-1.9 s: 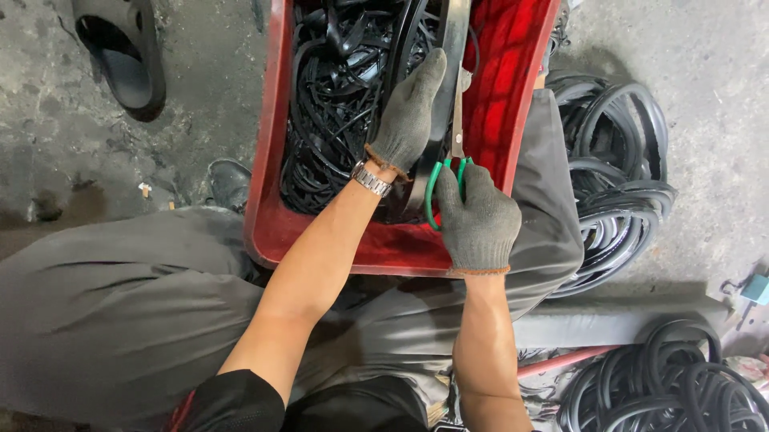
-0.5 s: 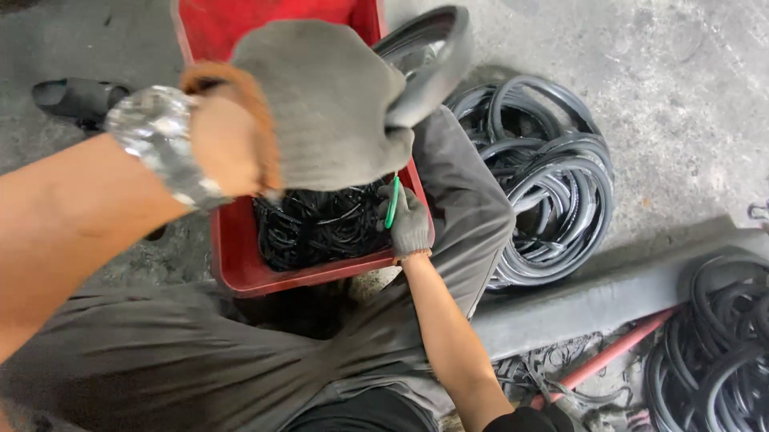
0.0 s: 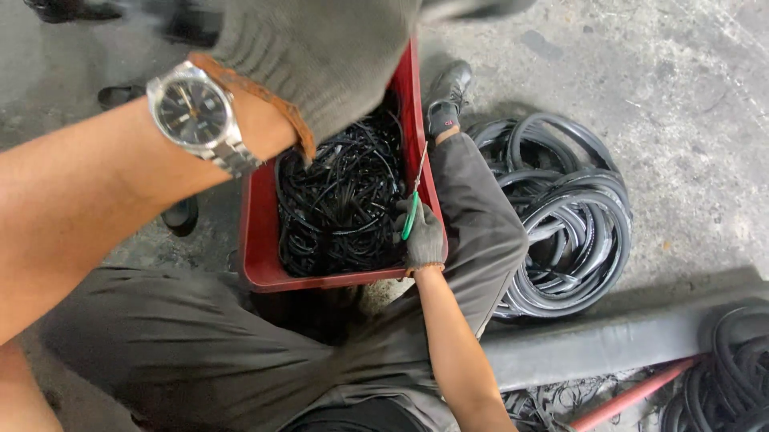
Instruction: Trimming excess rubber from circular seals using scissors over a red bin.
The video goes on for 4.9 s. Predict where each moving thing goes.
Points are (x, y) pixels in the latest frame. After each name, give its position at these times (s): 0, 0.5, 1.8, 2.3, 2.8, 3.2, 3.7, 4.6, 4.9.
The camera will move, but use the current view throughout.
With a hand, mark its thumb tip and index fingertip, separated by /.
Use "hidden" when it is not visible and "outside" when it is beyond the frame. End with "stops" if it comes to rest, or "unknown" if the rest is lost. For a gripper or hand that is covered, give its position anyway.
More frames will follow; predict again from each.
green-handled scissors: (416, 194) (498, 230) outside (530, 275) (527, 232) (657, 297) (593, 293) (635, 270) outside
black rubber ring seal: (469, 10) (392, 123) outside outside outside outside outside outside hidden
black rubber ring seal: hidden hidden hidden hidden (548, 230) (622, 281) (564, 330) stops
black rubber ring seal: hidden hidden hidden hidden hidden hidden hidden (610, 242) (707, 272)
left hand: (403, 65)/(389, 58) (411, 22)/(407, 17) unknown
right hand: (416, 200)/(398, 205) (475, 224)/(463, 225) outside (521, 282)/(530, 287) (511, 238)/(524, 241) (634, 292)/(645, 296) (583, 299)/(591, 306) (618, 258)/(643, 244) (739, 306)/(737, 294)

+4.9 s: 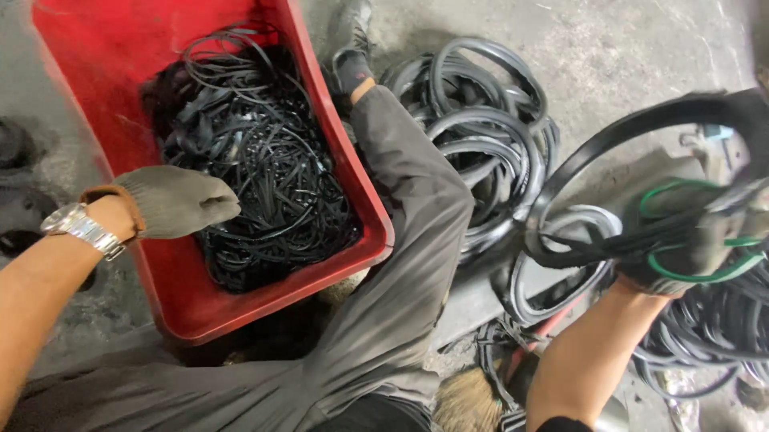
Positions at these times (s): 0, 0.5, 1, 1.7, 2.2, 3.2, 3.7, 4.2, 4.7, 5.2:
green-handled scissors: (715, 228) (669, 176) (334, 79) (336, 191) (331, 197) (332, 131) (313, 108) (422, 182) (334, 187) (344, 208)
black rubber ring seal: (649, 180) (571, 104) (280, 144) (281, 190) (278, 202) (282, 162) (277, 143) (195, 180) (230, 205) (259, 230)
thin black rubber strip: hidden hidden hidden (266, 196) (134, 170) hidden hidden hidden hidden hidden
left hand: (232, 213)/(227, 211) (256, 198)/(257, 188) (280, 236)/(245, 241) (267, 201)/(235, 221) (107, 127)/(129, 146) (250, 291)/(271, 241) (256, 283)/(274, 251) (177, 193)/(163, 185) (258, 229)/(258, 211) (219, 223)/(184, 193)
right hand: (681, 208)/(676, 195) (642, 183)/(624, 134) (318, 80)/(299, 76) (316, 225)/(320, 221) (322, 233)/(307, 197) (327, 119)/(297, 129) (320, 94)/(295, 99) (396, 183)/(393, 196) (315, 215)/(316, 199) (328, 236)/(325, 225)

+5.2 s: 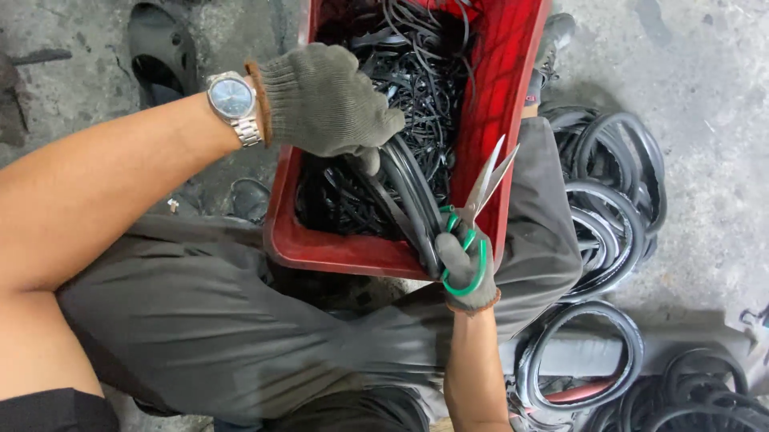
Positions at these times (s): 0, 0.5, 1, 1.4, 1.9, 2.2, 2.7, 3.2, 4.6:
green-handled scissors: (469, 218) (517, 257) (600, 302) (581, 298) (494, 200) (451, 196) (528, 304) (612, 306) (598, 287)
black rubber ring seal: (390, 192) (418, 183) (465, 211) (464, 202) (418, 183) (415, 185) (450, 202) (497, 210) (482, 181)
thin black rubber strip: hidden (352, 65) (382, 62) (419, 76) (498, 107) (419, 64) (307, 3) hidden hidden
left hand: (372, 169)/(360, 122) (354, 2)/(315, 13) outside (435, 78)/(418, 75) (483, 134)/(436, 121) (463, 114)/(446, 117) outside (446, 80)/(448, 44) (482, 103)/(507, 81)
right hand: (440, 234)/(437, 219) (487, 271)/(477, 248) (569, 277)/(547, 245) (535, 305)/(549, 248) (460, 207)/(449, 171) (415, 199)/(410, 202) (502, 309)/(510, 273) (589, 314)/(602, 273) (567, 273)/(544, 250)

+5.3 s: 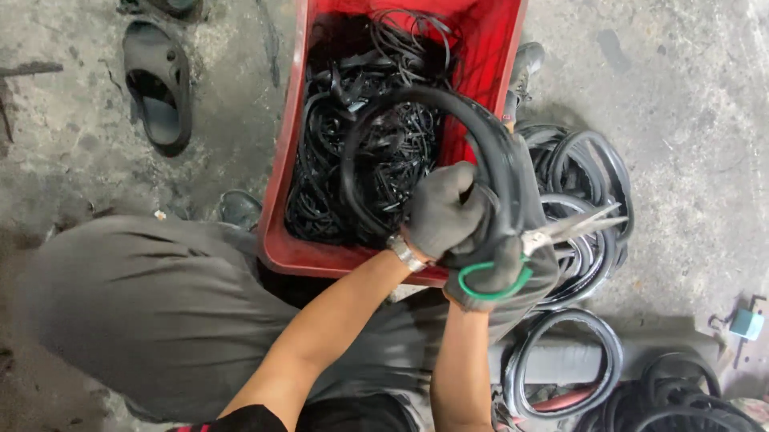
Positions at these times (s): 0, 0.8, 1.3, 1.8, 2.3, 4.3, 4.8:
green-handled scissors: (526, 244) (672, 217) (687, 186) (686, 220) (609, 185) (548, 216) (514, 112)
black rubber ring seal: (433, 178) (545, 153) (544, 157) (560, 184) (499, 172) (445, 195) (445, 159)
left hand: (484, 190)/(478, 188) (360, 217)/(347, 226) (313, 42)/(314, 54) (344, 37)/(333, 41) (512, 232)/(503, 239) unknown
right hand: (511, 243)/(486, 215) (641, 220)/(621, 190) (674, 199)/(650, 195) (663, 235)/(643, 226) (593, 174)/(567, 175) (536, 218)/(516, 214) (504, 107)/(488, 120)

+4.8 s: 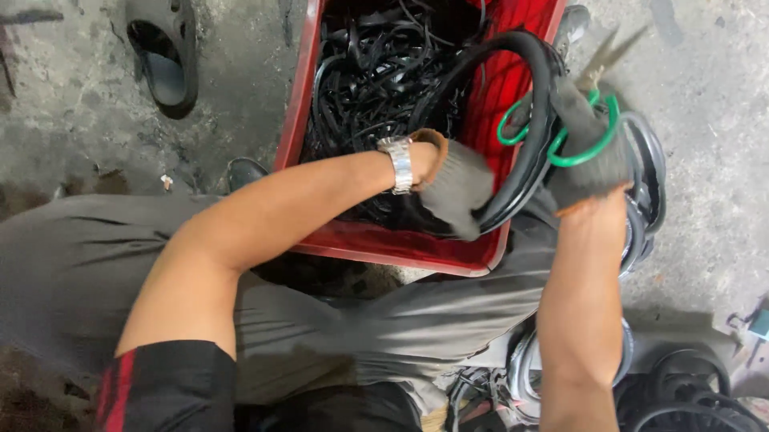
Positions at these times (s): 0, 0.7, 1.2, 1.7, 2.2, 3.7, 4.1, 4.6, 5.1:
green-handled scissors: (583, 94) (628, 153) (517, 242) (609, 228) (615, 234) (533, 261) (500, 235) (492, 226) (481, 234)
black rubber ring seal: (481, 134) (464, 190) (492, 134) (521, 157) (508, 163) (500, 139) (465, 117) (438, 126) (434, 128)
left hand: (425, 155)/(416, 155) (493, 252)/(450, 219) (555, 137)/(519, 159) (477, 250)/(486, 243) (485, 254)/(476, 242) (513, 6)/(517, 49) (479, 49)/(491, 35) (434, 70)/(470, 68) (431, 70)/(476, 76)
right hand: (573, 88)/(548, 100) (625, 139)/(607, 138) (493, 245)/(489, 220) (604, 222)/(580, 211) (610, 233)/(581, 224) (503, 275)/(486, 245) (471, 230)/(475, 210) (468, 220)/(471, 210) (463, 248)/(482, 248)

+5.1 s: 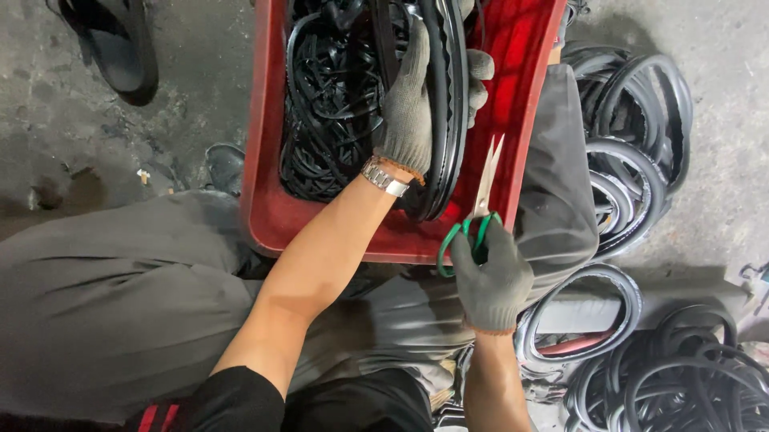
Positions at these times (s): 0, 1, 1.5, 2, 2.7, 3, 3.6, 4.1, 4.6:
green-handled scissors: (479, 214) (462, 219) (462, 219) (460, 213) (461, 210) (462, 209) (466, 202) (474, 190) (481, 176)
black rubber ring seal: (423, 96) (433, 101) (432, 108) (430, 109) (433, 110) (433, 112) (436, 113) (440, 111) (442, 110)
left hand: (415, 22)/(472, 25) (433, 24)/(499, 24) (451, 42)/(484, 69) (433, 28)/(487, 16) (442, 36)/(495, 29) (442, 42)/(500, 33) (446, 56)/(503, 52) (456, 61)/(512, 63) (462, 65)/(513, 67)
right hand: (460, 230)/(480, 228) (449, 241)/(470, 235) (446, 234)/(466, 228) (446, 230)/(466, 232) (447, 228)/(468, 233) (448, 227)/(468, 230) (451, 222)/(473, 224) (460, 211)/(480, 212) (466, 201)/(488, 200)

